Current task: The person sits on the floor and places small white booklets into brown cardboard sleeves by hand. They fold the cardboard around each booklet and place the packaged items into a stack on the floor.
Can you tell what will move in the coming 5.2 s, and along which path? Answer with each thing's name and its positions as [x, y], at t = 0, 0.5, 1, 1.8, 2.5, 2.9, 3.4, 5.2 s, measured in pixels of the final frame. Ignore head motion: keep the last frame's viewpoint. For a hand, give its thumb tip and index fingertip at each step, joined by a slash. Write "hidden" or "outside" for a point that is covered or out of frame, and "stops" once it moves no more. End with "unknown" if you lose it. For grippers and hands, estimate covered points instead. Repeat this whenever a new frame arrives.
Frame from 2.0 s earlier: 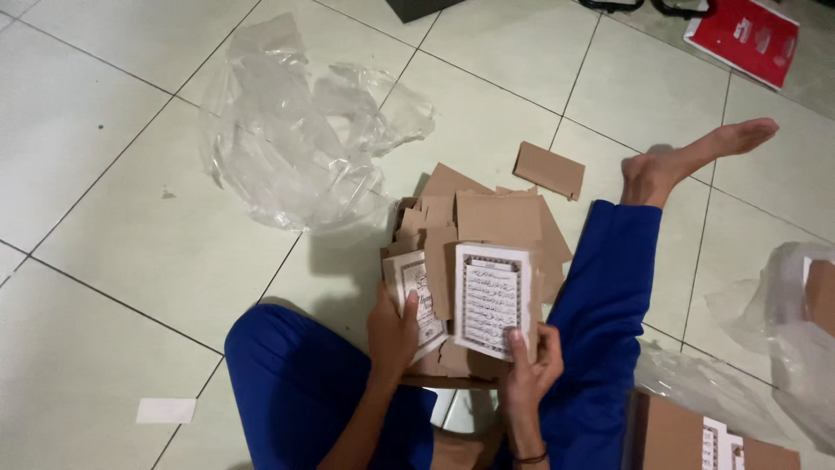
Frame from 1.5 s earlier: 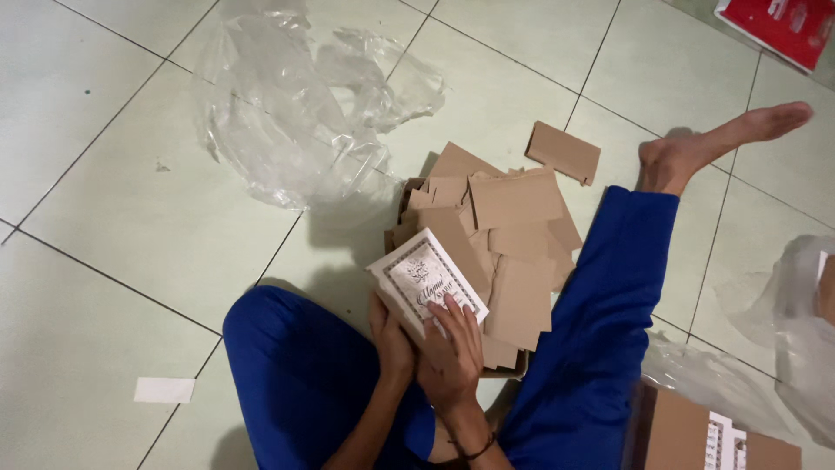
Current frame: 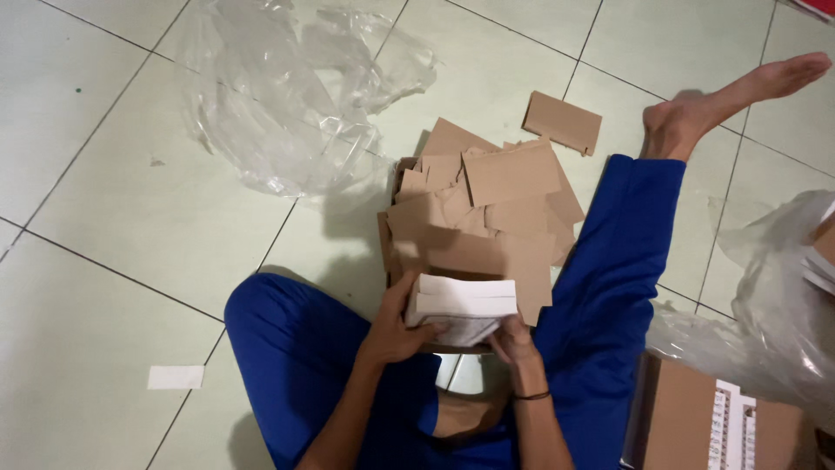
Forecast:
white booklet with ornate border: [463, 316] [451, 320] [478, 306] [466, 327] [469, 332] [467, 332] [456, 291] [362, 218]
white booklet with ornate border: [466, 287] [454, 292] [477, 284] [426, 326] [423, 332] [422, 334] [459, 245] hidden
left hand: [451, 331]/[436, 295] [439, 334]/[418, 299] [477, 320]/[453, 278] [433, 270]/[448, 265] [428, 278]/[448, 278] [426, 276]/[445, 278] [461, 282]/[425, 252] [428, 281]/[428, 275]
right hand: [512, 318]/[489, 287] [471, 339]/[495, 269] [464, 329]/[489, 302] [474, 310]/[469, 304] [473, 316]/[472, 302] [470, 316]/[470, 302] [469, 283]/[491, 260] [431, 300]/[448, 258]

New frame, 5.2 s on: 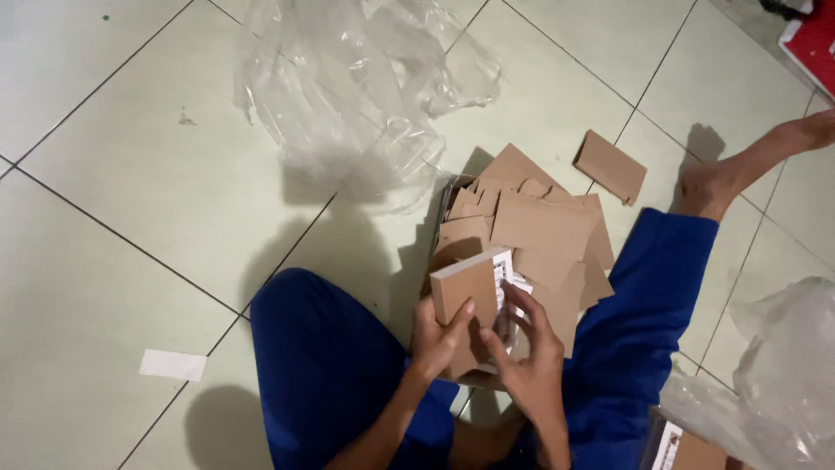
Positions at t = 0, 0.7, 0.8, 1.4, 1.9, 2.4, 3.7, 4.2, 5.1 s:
booklet with brown cardboard cover: [471, 298] [479, 317] [477, 317] [526, 356] [540, 326] [476, 335] stops
left hand: [474, 311]/[468, 300] [431, 294]/[461, 279] [435, 298]/[457, 279] [505, 390]/[523, 367] [484, 338]/[487, 297] [496, 382]/[490, 317] [486, 327]/[482, 323] [479, 322]/[476, 317] [478, 324]/[475, 316]
right hand: [488, 338]/[508, 296] [489, 348]/[487, 342] [498, 336]/[513, 311] [565, 333]/[504, 344] [548, 378]/[546, 334] [481, 365]/[497, 309] [550, 340]/[555, 375] [549, 337]/[541, 331] [547, 334]/[535, 325]

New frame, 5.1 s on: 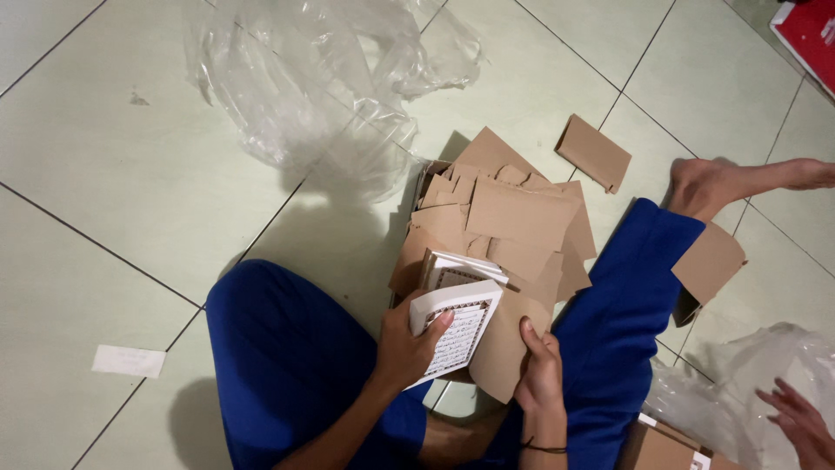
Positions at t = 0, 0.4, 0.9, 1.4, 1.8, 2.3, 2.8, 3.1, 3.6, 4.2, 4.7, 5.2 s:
booklet with brown cardboard cover: [453, 332] [453, 335] [455, 339] [425, 311] [431, 319] [438, 324] [435, 319] [439, 318] [441, 319] [447, 332] [448, 335] [457, 345]
left hand: [450, 322]/[448, 313] [448, 323]/[448, 317] [445, 330]/[446, 322] [405, 300]/[403, 297] [412, 304]/[409, 303] [414, 309]/[411, 302] [449, 323]/[407, 296] [439, 321]/[408, 292] [441, 324]/[409, 294] [449, 337]/[428, 302] [448, 336]/[431, 307] [453, 349]/[436, 313]
right hand: [525, 329]/[514, 319] [528, 329]/[515, 317] [532, 330]/[515, 321] [473, 338]/[492, 316] [505, 327]/[505, 334] [514, 327]/[514, 320] [513, 332]/[513, 333] [516, 330]/[513, 342] [519, 330]/[521, 322] [568, 371]/[554, 343] [526, 348]/[518, 337] [543, 362]/[533, 348]

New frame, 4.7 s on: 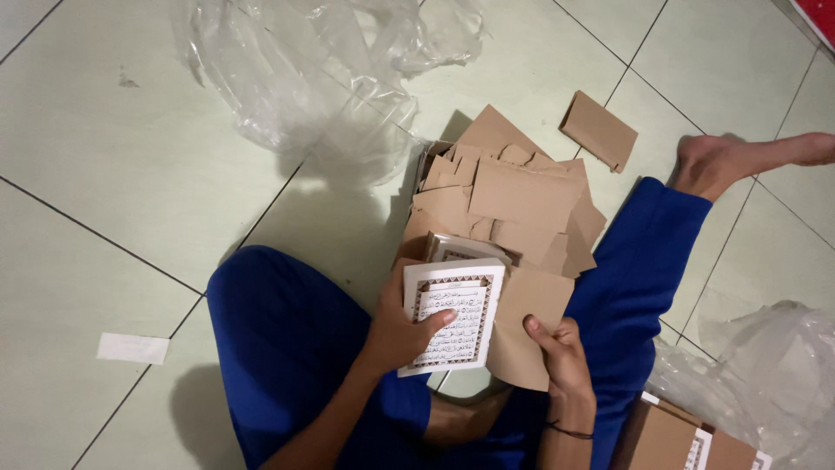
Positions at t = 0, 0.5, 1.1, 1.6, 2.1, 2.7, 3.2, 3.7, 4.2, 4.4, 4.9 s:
booklet with brown cardboard cover: [451, 317] [461, 327] [454, 325] [444, 345] [442, 346] [440, 356] [440, 359] [442, 368] [448, 346] [447, 348] [447, 354]
left hand: [452, 319]/[434, 290] [457, 332]/[440, 296] [453, 319]/[439, 268] [424, 262]/[443, 291] [431, 265]/[448, 297] [438, 270]/[466, 288] [446, 275]/[479, 291] [444, 284]/[469, 309] [424, 266]/[452, 285] [430, 266]/[465, 277] [438, 271]/[467, 267]
right hand: [530, 329]/[522, 319] [547, 343]/[537, 329] [539, 351]/[529, 324] [500, 367]/[487, 362] [494, 364]/[479, 339] [484, 366]/[466, 341] [480, 371]/[462, 350] [470, 384]/[450, 359] [494, 367]/[493, 335] [492, 362]/[486, 337] [487, 367]/[476, 340]

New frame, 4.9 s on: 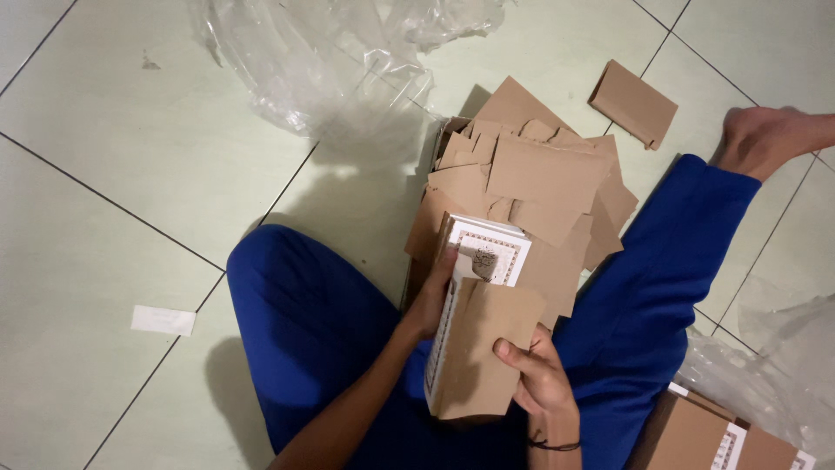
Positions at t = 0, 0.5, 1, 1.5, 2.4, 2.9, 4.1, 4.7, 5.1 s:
booklet with brown cardboard cover: [461, 339] [457, 327] [434, 304] [436, 307] [430, 304] [439, 311] [447, 322] [456, 330] [450, 336]
left hand: [452, 256]/[483, 252] [416, 249]/[441, 264] [380, 241]/[419, 238] [380, 255]/[415, 264] [365, 260]/[395, 265] [390, 259]/[408, 271] [406, 265]/[420, 279] [423, 265]/[440, 284] [417, 269]/[440, 285]
right hand: [501, 354]/[491, 326] [526, 356]/[511, 339] [499, 342]/[494, 323] [511, 347]/[525, 306] [498, 336]/[494, 358] [518, 347]/[526, 309] [571, 391]/[569, 331] [528, 373]/[520, 337] [522, 375]/[508, 342]

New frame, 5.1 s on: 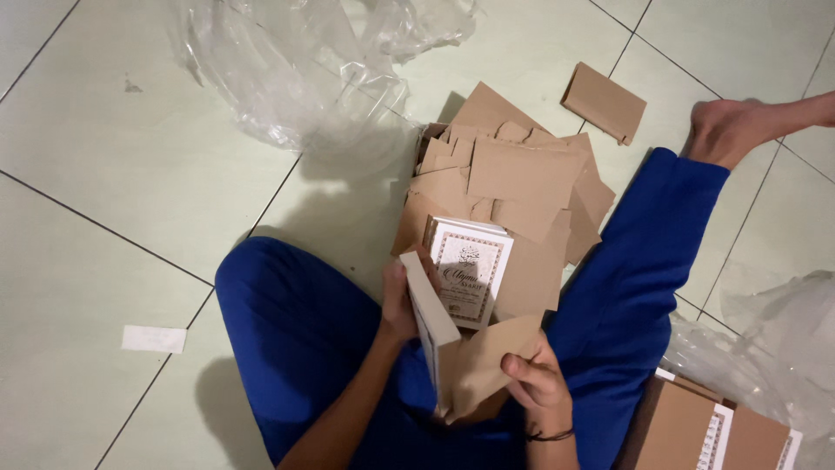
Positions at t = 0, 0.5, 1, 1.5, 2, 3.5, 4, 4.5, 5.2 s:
booklet with brown cardboard cover: [437, 334] [436, 342] [441, 357] [438, 344] [418, 315] [433, 344] [395, 336] [402, 351] [508, 334]
left hand: [400, 270]/[424, 285] [419, 271]/[445, 298] [456, 286]/[476, 300] [425, 287]/[449, 311] [367, 262]/[398, 276] [429, 267]/[443, 296] [353, 290]/[384, 293] [353, 323]/[386, 307] [467, 278]/[483, 263]
right hand: [509, 369]/[494, 338] [487, 365]/[471, 348] [473, 370]/[464, 319] [477, 380]/[469, 368] [469, 365]/[465, 345] [479, 387]/[471, 368] [551, 392]/[478, 400] [444, 350]/[440, 344] [531, 348]/[541, 328]

